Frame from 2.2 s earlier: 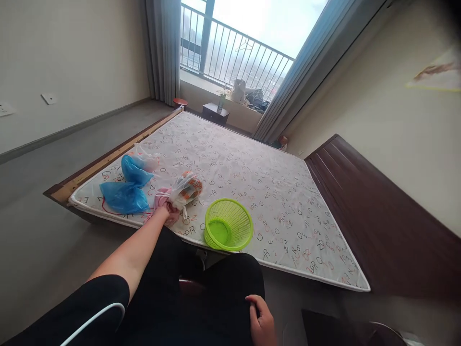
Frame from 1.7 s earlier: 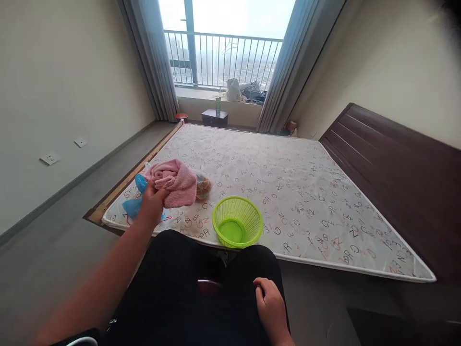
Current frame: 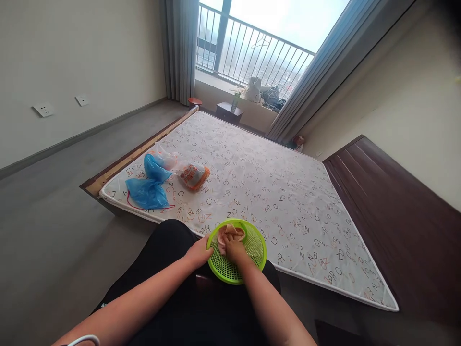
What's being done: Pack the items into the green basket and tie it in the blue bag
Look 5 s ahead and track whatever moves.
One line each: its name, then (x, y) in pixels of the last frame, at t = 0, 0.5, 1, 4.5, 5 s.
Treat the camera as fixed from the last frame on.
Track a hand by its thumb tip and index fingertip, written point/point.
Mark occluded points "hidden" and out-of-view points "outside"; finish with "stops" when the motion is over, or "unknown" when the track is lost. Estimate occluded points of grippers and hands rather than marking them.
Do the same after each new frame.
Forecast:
left hand: (211, 250)/(215, 235) (218, 256)/(225, 241) (217, 255)/(224, 245) (225, 253)/(228, 242) (225, 253)/(228, 240)
right hand: (228, 250)/(223, 236) (238, 232)/(237, 228) (232, 235)/(229, 230) (233, 232)/(231, 228) (231, 234)/(229, 236)

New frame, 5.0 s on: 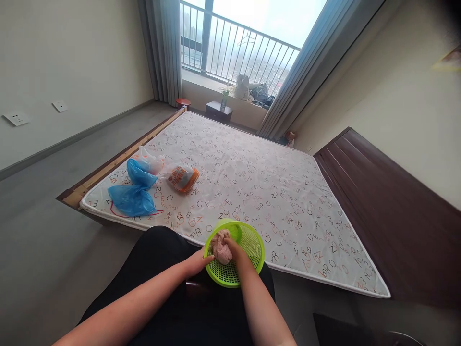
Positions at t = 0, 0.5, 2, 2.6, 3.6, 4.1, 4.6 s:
green plastic basket: (235, 254) (220, 240) (226, 238) (226, 233) stops
pink towel: (221, 247) (241, 248) (211, 193) (188, 205) (189, 211) stops
blue drawstring plastic bag: (134, 196) (134, 196) (134, 196) (134, 196) (134, 196) (133, 206) (145, 205)
left hand: (215, 258)/(218, 244) (206, 240)/(203, 229) (207, 242)/(203, 231) (206, 239)/(205, 232) (154, 219)/(153, 219) (147, 233)/(147, 231) (168, 211)/(165, 210)
right hand: (222, 238)/(220, 240) (248, 246)/(241, 241) (203, 207)/(207, 197) (197, 221)/(192, 209) (259, 282)/(257, 274) (258, 280)/(255, 273) (259, 277)/(255, 271)

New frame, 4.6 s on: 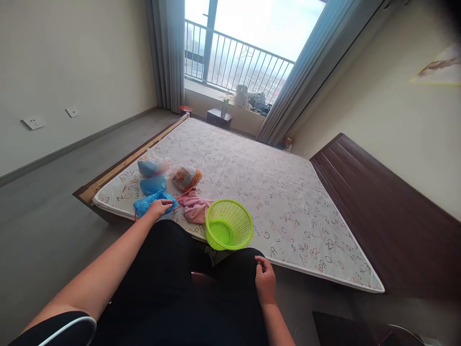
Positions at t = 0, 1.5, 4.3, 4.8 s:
green plastic basket: (229, 226) (229, 226) (229, 226) (214, 252)
blue drawstring plastic bag: (154, 200) (243, 253) (225, 224) (214, 250)
left hand: (176, 205)/(173, 204) (220, 208)/(225, 210) (201, 215)/(204, 213) (204, 224)/(206, 222)
right hand: (259, 263)/(256, 258) (264, 273)/(260, 257) (254, 221)/(249, 223) (235, 229)/(234, 231)

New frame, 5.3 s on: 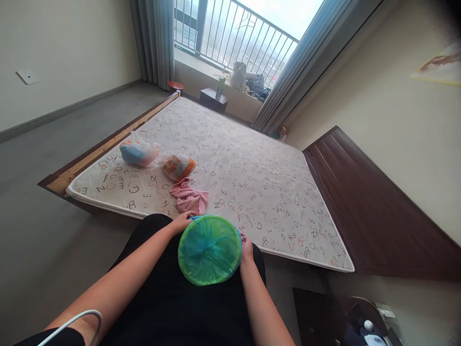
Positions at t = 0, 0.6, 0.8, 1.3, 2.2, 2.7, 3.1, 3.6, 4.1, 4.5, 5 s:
green plastic basket: (210, 250) (218, 246) (220, 239) (237, 242) (229, 244) (215, 253) (214, 260) stops
blue drawstring plastic bag: (210, 249) (206, 249) (203, 241) (204, 246) (206, 241) (203, 243) stops
left hand: (196, 222)/(197, 216) (210, 251)/(207, 246) (210, 249)/(206, 245) (217, 238)/(214, 236) (189, 216)/(189, 207) (188, 217)/(188, 215) (187, 218)/(188, 217) (187, 218)/(188, 218) (188, 217)/(189, 218) (188, 218)/(189, 221) (188, 218)/(189, 221)

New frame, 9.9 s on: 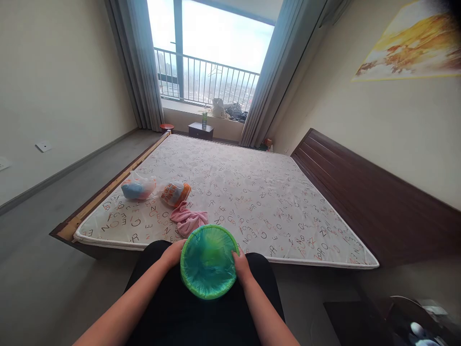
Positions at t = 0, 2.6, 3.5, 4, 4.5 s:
left hand: (191, 250)/(196, 245) (191, 251)/(197, 242) (192, 244)/(192, 238) (185, 233)/(184, 229) (210, 257)/(209, 248)

